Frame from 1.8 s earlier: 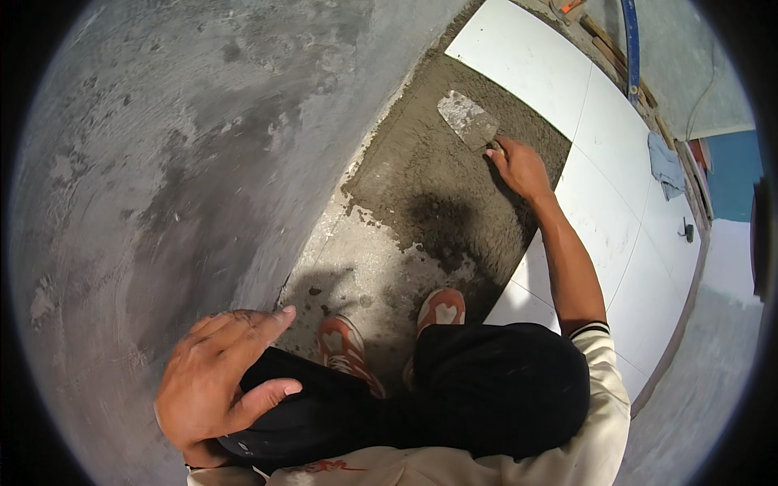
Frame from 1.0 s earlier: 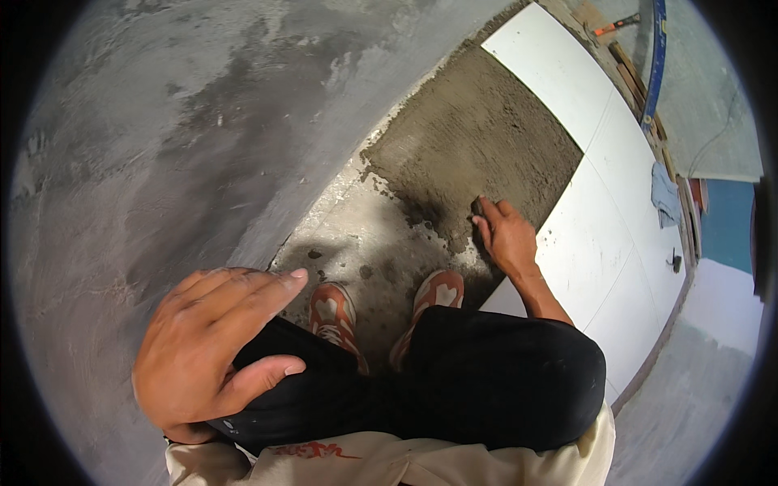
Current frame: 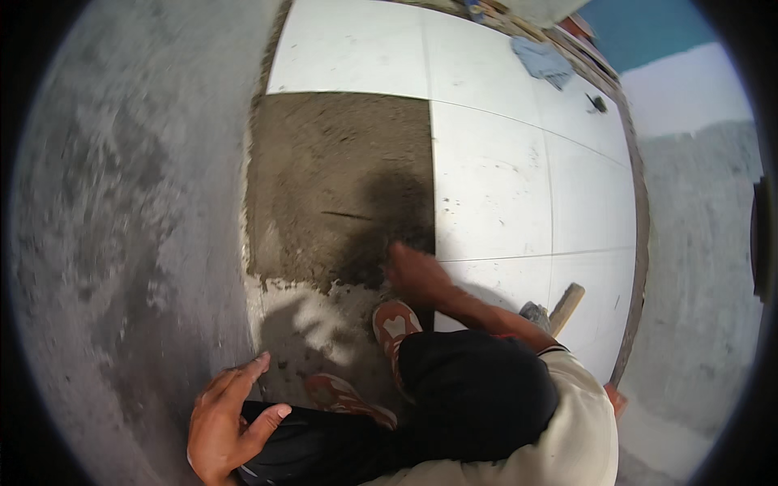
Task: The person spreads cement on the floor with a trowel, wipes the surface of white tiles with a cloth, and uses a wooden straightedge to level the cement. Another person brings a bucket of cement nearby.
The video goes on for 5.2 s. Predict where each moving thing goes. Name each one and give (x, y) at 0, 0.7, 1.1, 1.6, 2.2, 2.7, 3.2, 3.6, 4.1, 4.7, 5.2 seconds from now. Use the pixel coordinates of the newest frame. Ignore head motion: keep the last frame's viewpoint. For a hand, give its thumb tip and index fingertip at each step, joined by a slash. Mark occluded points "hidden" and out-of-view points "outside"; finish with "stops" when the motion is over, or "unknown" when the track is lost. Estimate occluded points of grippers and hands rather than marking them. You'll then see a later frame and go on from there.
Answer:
metal trowel with wooden handle: (359, 237) (331, 250) stops
light blue cloth: (542, 61) (542, 61) (542, 61) (542, 61) (543, 62) (551, 124) outside (537, 162) (429, 52) (432, 30) outside
left hand: (292, 416)/(259, 362) (298, 315)/(282, 293) (290, 300)/(273, 285) (444, 100)/(436, 87) (533, 82)/(528, 61) (544, 150)/(553, 118) (403, 7)/outside (507, 158)/(518, 133) (418, 72)/(424, 40) (417, 43)/(426, 16) (327, 22)/(308, 10)
right hand: (386, 270)/(398, 258) (385, 268)/(388, 264) (554, 203)/(564, 204) (557, 182)/(571, 186) (554, 184)/(570, 188) (554, 186)/(568, 190) (556, 183)/(569, 188) (556, 188)/(570, 192) (563, 186)/(575, 192) stops

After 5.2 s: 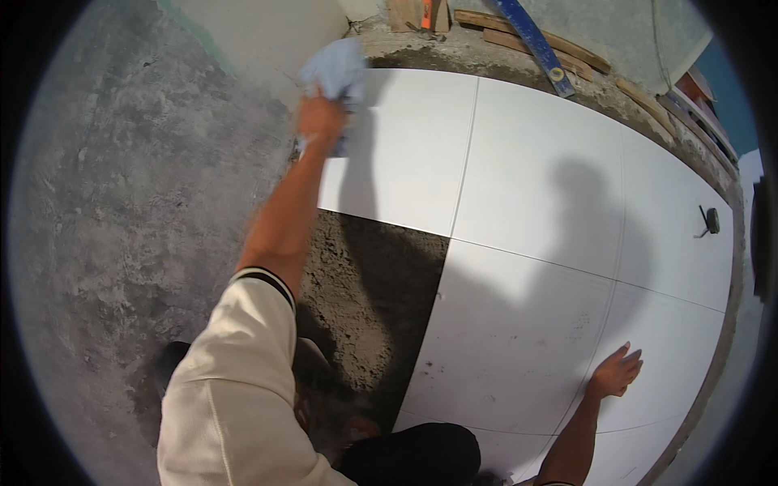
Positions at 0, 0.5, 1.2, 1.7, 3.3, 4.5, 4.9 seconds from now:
light blue cloth: (333, 79) (363, 84) (292, 253) (319, 116) (602, 444) (475, 333) (569, 443)
left hand: (367, 105)/(348, 86) (354, 97)/(346, 71) (281, 259)/(280, 231) (316, 118)/(308, 102) (473, 424)/(487, 406) (270, 283)/(286, 237) (218, 278)/(227, 234)
right hand: (626, 348)/(640, 356) (628, 349)/(641, 356) (626, 347)/(640, 354) (622, 343)/(637, 350) (582, 446)/(601, 451) (482, 358)/(481, 333) (542, 469)/(569, 453)

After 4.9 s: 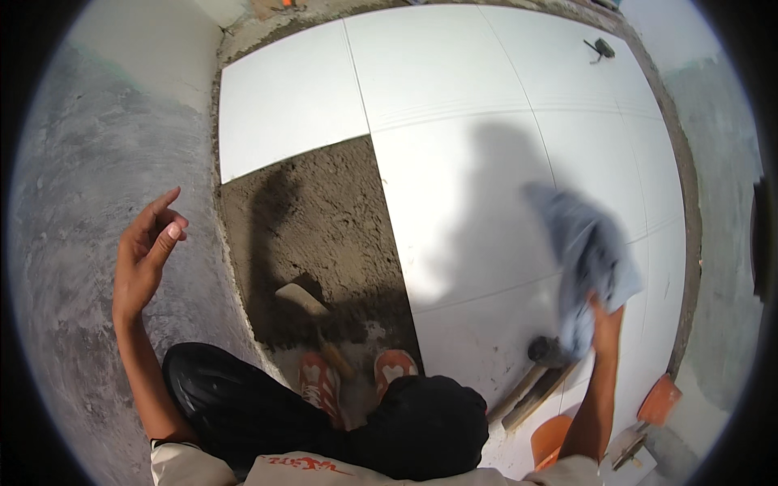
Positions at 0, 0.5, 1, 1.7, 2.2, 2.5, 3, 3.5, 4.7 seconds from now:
light blue cloth: (590, 261) (446, 58) (353, 179) (611, 246) (447, 343) (501, 396) (596, 208) (202, 129) (542, 177)
wooden straightedge: (537, 391) (537, 391) (537, 391) (537, 391) (537, 391) (537, 391) (537, 391) (537, 391) (595, 363)
left hand: (180, 226)/(178, 192) (138, 309)/(125, 264) (170, 253)/(161, 206) (161, 245)/(158, 201) (199, 230)/(200, 183) (188, 241)/(186, 199) (146, 303)/(133, 261) (174, 282)/(162, 234) (225, 236)/(227, 193)
right hand: (583, 298)/(597, 275) (443, 74)/(459, 51) (394, 192)/(375, 165) (617, 272)/(629, 256) (464, 369)/(467, 338) (517, 411)/(524, 382) (593, 203)/(613, 219) (256, 105)/(234, 84) (551, 393)/(553, 396)

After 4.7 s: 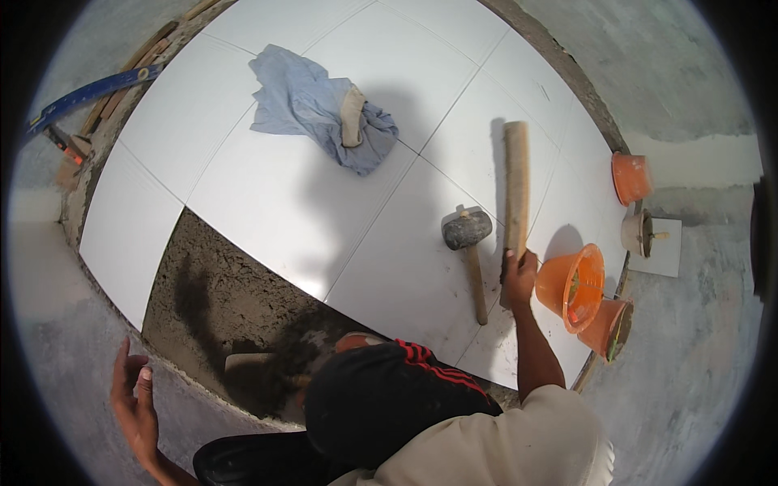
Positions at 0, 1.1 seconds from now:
wooden straightedge: (515, 200) (236, 217)
left hand: (144, 368)/(127, 340) (220, 393)/(219, 370)
right hand: (510, 254)/(516, 255) (463, 270)/(477, 263)

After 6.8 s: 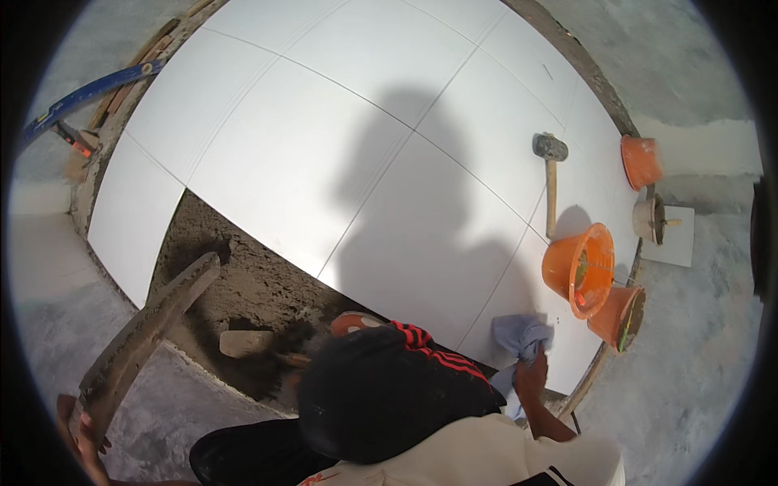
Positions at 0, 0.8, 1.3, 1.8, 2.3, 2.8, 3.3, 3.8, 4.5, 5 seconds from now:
light blue cloth: (519, 346) (420, 157) (429, 88) (493, 119) (246, 115) (418, 291) (332, 168) (335, 137) (485, 166) (628, 119)
wooden straightedge: hidden (123, 364) (128, 341) (139, 365) (151, 387) (143, 361) (143, 381) (145, 378) (150, 336) (136, 350)
right hand: (516, 360)/(536, 341) (400, 180)/(406, 155) (420, 95)/(435, 77) (481, 110)/(507, 103) (235, 131)/(227, 106) (460, 337)/(444, 314) (378, 154)/(363, 131) (317, 169)/(341, 125) (487, 219)/(500, 190) (638, 163)/(659, 148)

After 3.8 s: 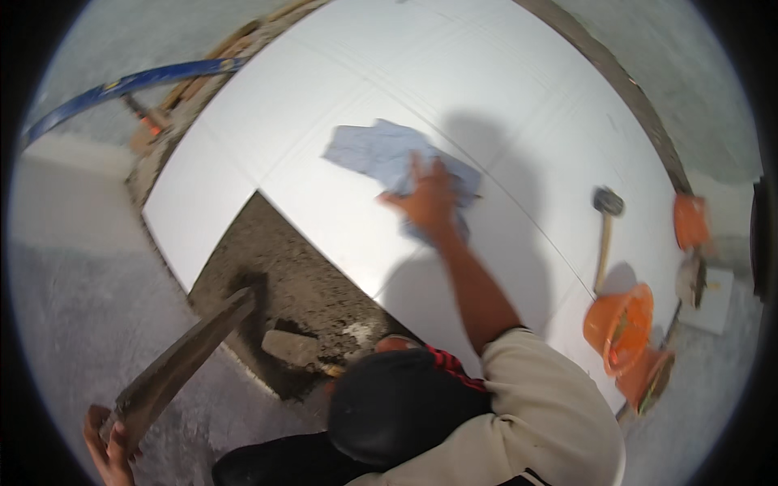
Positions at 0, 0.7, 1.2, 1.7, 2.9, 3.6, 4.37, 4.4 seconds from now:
light blue cloth: (401, 168) (538, 211) (675, 176) (528, 263) (463, 210) (545, 451) (397, 172) (423, 155)
wooden straightedge: (180, 362) (195, 326) (174, 334) (176, 372) (276, 214) (500, 232) (247, 99) (243, 102)
left hand: (114, 423)/(115, 416) (109, 389)/(116, 381) (99, 391)/(88, 374) (108, 439)/(93, 420) (120, 217)/(138, 200) (419, 252)/(420, 254) (139, 210)/(167, 211) (131, 216)/(158, 218)
right hand: (381, 197)/(408, 157) (535, 264)/(549, 237) (680, 221)/(700, 205) (570, 263)/(560, 235) (474, 284)/(481, 263) (555, 449)/(558, 434) (407, 191)/(399, 177) (432, 181)/(432, 164)

